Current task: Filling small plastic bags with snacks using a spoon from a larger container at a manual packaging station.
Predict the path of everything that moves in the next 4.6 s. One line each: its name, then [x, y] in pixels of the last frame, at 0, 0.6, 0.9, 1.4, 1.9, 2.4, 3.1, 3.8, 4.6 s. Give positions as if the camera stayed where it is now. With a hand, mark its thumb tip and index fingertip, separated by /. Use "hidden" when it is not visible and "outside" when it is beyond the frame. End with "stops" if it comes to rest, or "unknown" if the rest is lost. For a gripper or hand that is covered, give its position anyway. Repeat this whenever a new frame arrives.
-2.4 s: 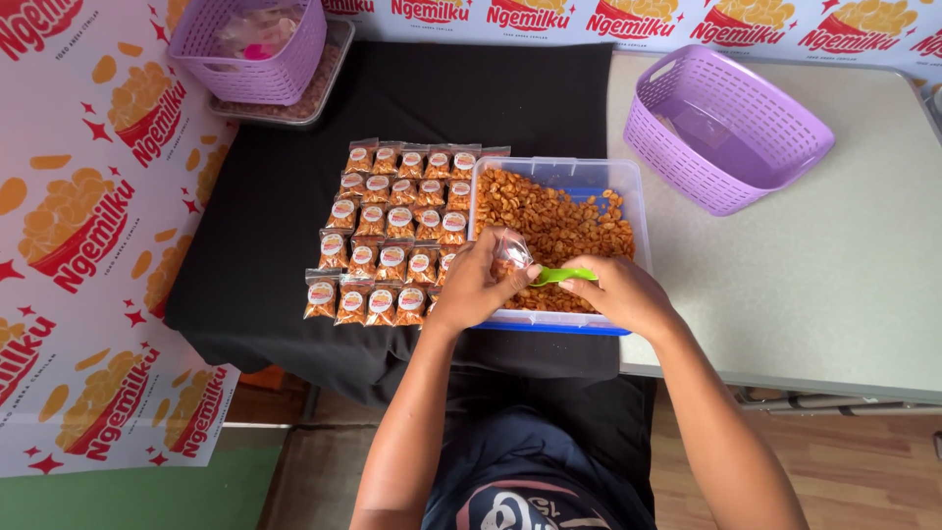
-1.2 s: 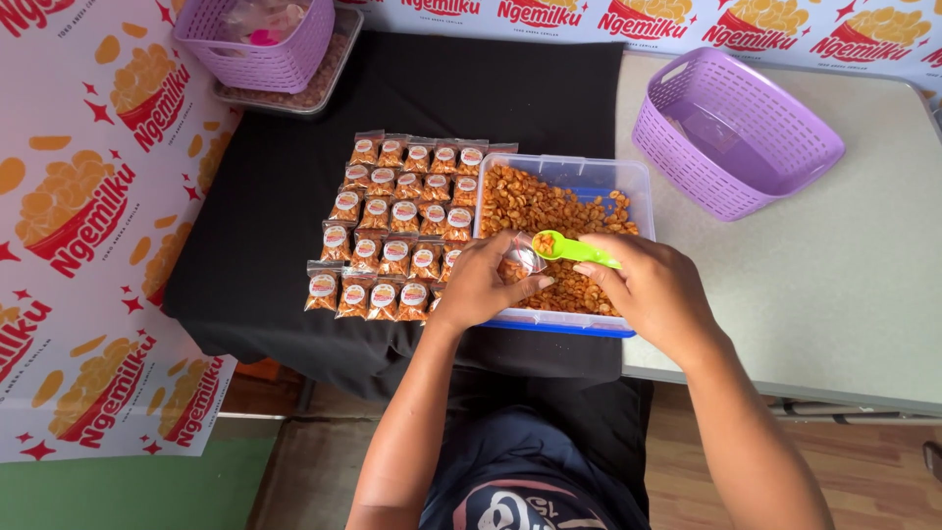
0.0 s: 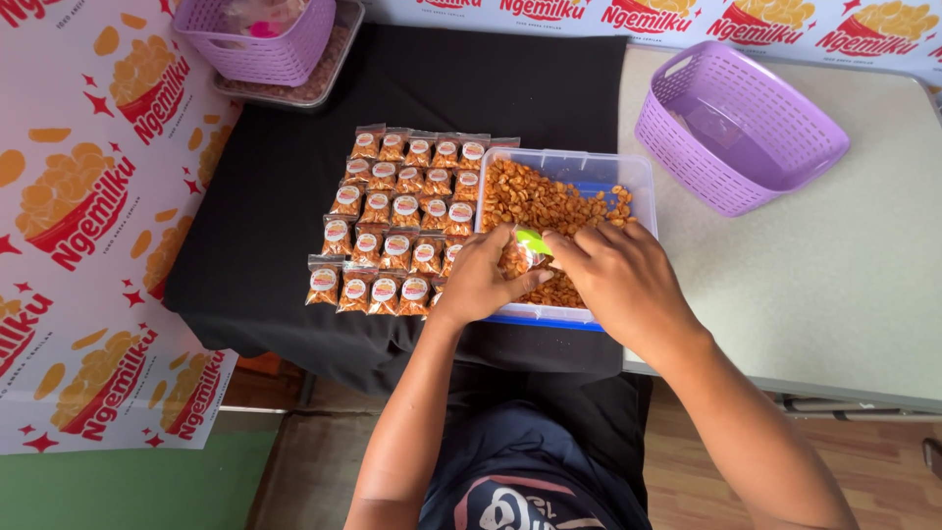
green plastic spoon: [540, 243] [535, 253] [532, 256] [598, 232] [591, 264] [569, 281] [558, 280] [566, 266] [574, 250]
left hand: [544, 283]/[524, 246] [543, 281]/[532, 247] [544, 277]/[533, 250] [548, 274]/[529, 240] [539, 261]/[531, 242] [548, 275]/[523, 240] [539, 271]/[518, 245] [541, 267]/[526, 241] [544, 274]/[527, 246]
right hand: [573, 255]/[550, 242] [575, 262]/[550, 256] [572, 266]/[546, 256] [606, 252]/[603, 225] [600, 277]/[594, 264] [572, 289]/[569, 280] [567, 287]/[554, 280] [576, 278]/[565, 264] [591, 272]/[583, 236]

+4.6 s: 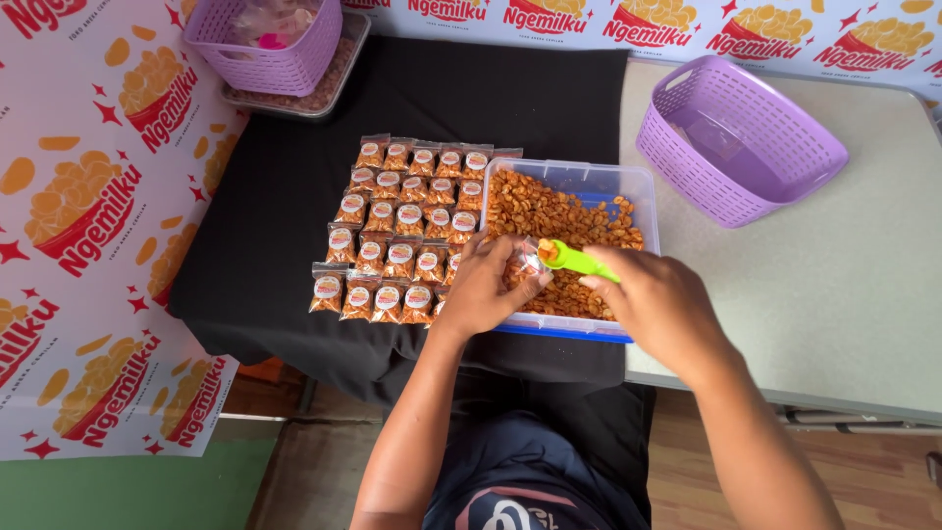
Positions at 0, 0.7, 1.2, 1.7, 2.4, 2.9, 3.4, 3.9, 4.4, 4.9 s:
green plastic spoon: [575, 261] [559, 259] [547, 250] [589, 281] [583, 277] [574, 281] [566, 285] [563, 287] [551, 300] [558, 298]
right hand: [593, 283]/[585, 247] [585, 279]/[571, 257] [601, 271]/[564, 251] [597, 292]/[593, 274] [587, 284]/[583, 274] [580, 288]/[574, 279] [571, 292]/[564, 284] [567, 291]/[557, 285] [568, 290]/[555, 292] [577, 279]/[564, 282]

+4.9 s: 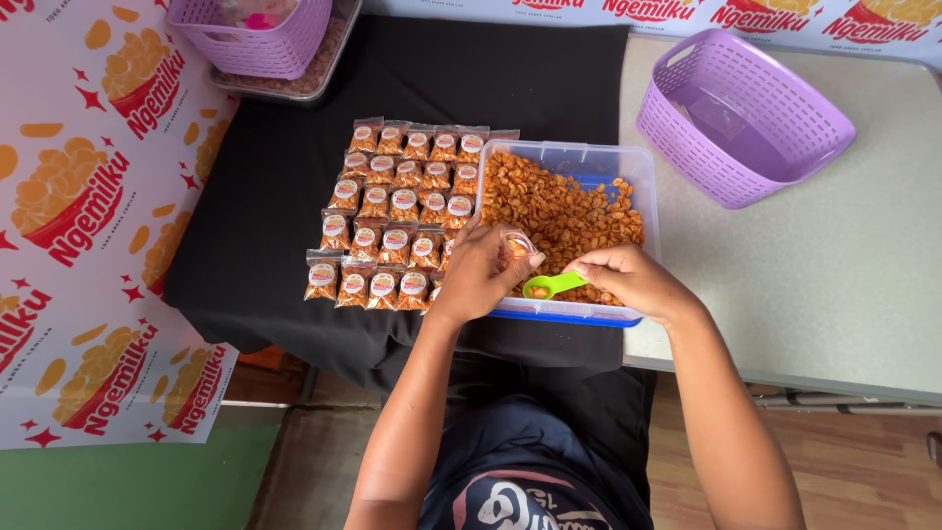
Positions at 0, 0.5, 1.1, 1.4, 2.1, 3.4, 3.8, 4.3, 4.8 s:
green plastic spoon: [556, 284] [574, 221] [528, 241] [579, 245] [580, 279] [570, 271] [573, 219] [547, 227] [534, 239]
left hand: [542, 262]/[526, 251] [539, 260]/[524, 245] [542, 264]/[521, 246] [538, 264]/[513, 244] [523, 245]/[512, 242] [537, 258]/[512, 248] stops
right hand: [576, 265]/[562, 268] [612, 219]/[596, 213] [558, 249]/[531, 229] [594, 263]/[585, 230] [598, 274]/[592, 270] [598, 258]/[592, 275] [605, 204]/[595, 222] [575, 219]/[565, 230] [559, 236]/[550, 236]

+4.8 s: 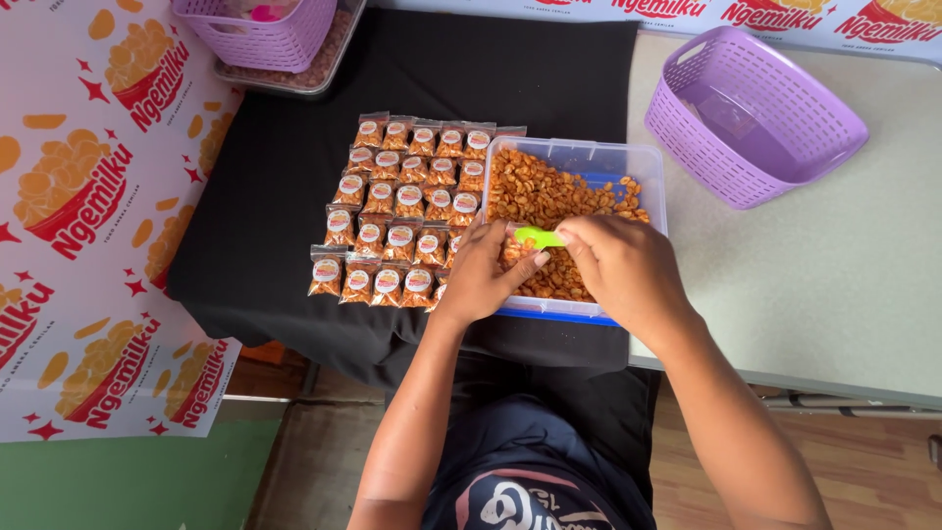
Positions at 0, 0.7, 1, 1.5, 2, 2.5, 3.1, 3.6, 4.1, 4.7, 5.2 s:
green plastic spoon: [543, 237] [528, 259] [535, 258] [652, 298] [641, 287] [599, 267] stops
small clear labeled snack bag: [517, 249] [515, 258] [514, 256] [510, 256] [513, 257] [515, 256] [537, 243] [544, 243] [538, 256] stops
left hand: [542, 264]/[518, 246] [549, 274]/[521, 254] [547, 275]/[518, 256] [545, 269]/[519, 256] [545, 267]/[523, 257] [547, 268]/[525, 253] [555, 266]/[553, 247] [559, 255]/[565, 224] [547, 256]/[551, 240] [553, 256]/[550, 247] [550, 256]/[552, 249]
right hand: [567, 234]/[558, 234] [553, 251]/[557, 259] [565, 254]/[553, 250] [658, 309]/[643, 284] [674, 291]/[662, 281] [617, 280]/[637, 250] [531, 255]/[544, 217] [557, 243]/[563, 233] [557, 253]/[562, 248] [565, 251]/[569, 246] [553, 261]/[561, 245]

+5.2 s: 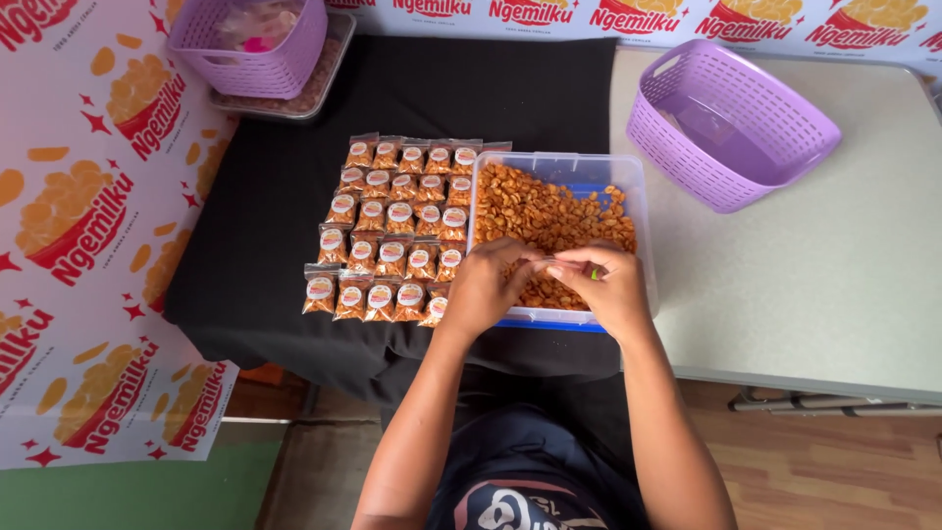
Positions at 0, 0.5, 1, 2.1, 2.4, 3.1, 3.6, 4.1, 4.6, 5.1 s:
left hand: [546, 266]/[547, 260] [561, 289]/[548, 243] [551, 289]/[546, 260] [550, 288]/[539, 258] [548, 288]/[539, 259] [546, 273]/[543, 240] [543, 274]/[543, 253] [547, 275]/[542, 245] [553, 295]/[545, 245] [548, 290]/[539, 263]

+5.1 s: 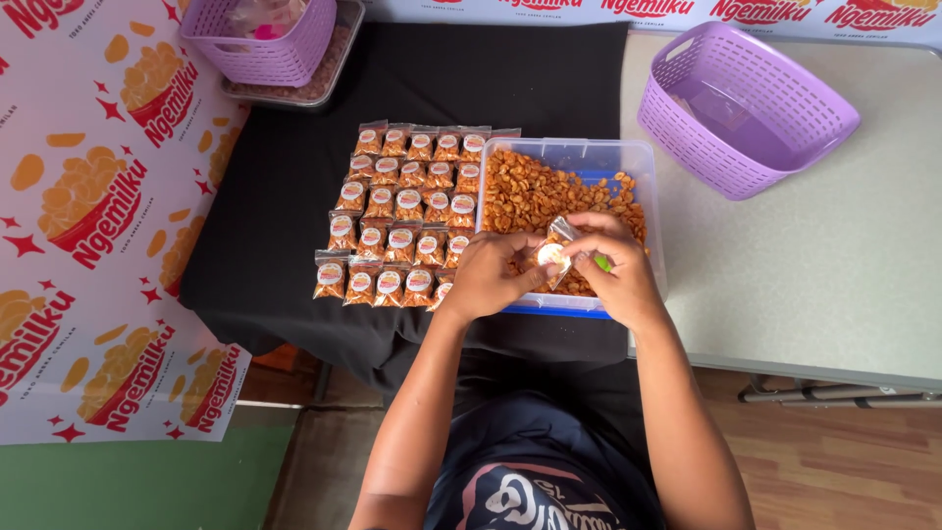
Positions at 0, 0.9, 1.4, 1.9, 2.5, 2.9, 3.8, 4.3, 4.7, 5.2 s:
small clear labeled snack bag: [553, 253] [558, 235] [558, 94] [540, 120] [533, 117] stops
small clear labeled snack bag: hidden hidden hidden hidden hidden hidden hidden [756, 113] [592, 224] [554, 213]
left hand: [555, 275]/[546, 248] [552, 276]/[540, 218] [561, 255]/[553, 239] [559, 250]/[552, 234] [559, 251]/[551, 237] [561, 252]/[554, 238] [563, 255]/[555, 239] [566, 255]/[557, 239] [563, 249]/[566, 222] [553, 237]/[553, 230]
right hand: [572, 256]/[560, 251] [563, 248]/[572, 225] [557, 106]/[567, 93] [535, 144]/[552, 118] [543, 129]/[556, 93] [718, 82]/[729, 86] [734, 164]/[746, 160] [752, 116]/[770, 108] [603, 231]/[608, 225] [561, 240]/[584, 244]

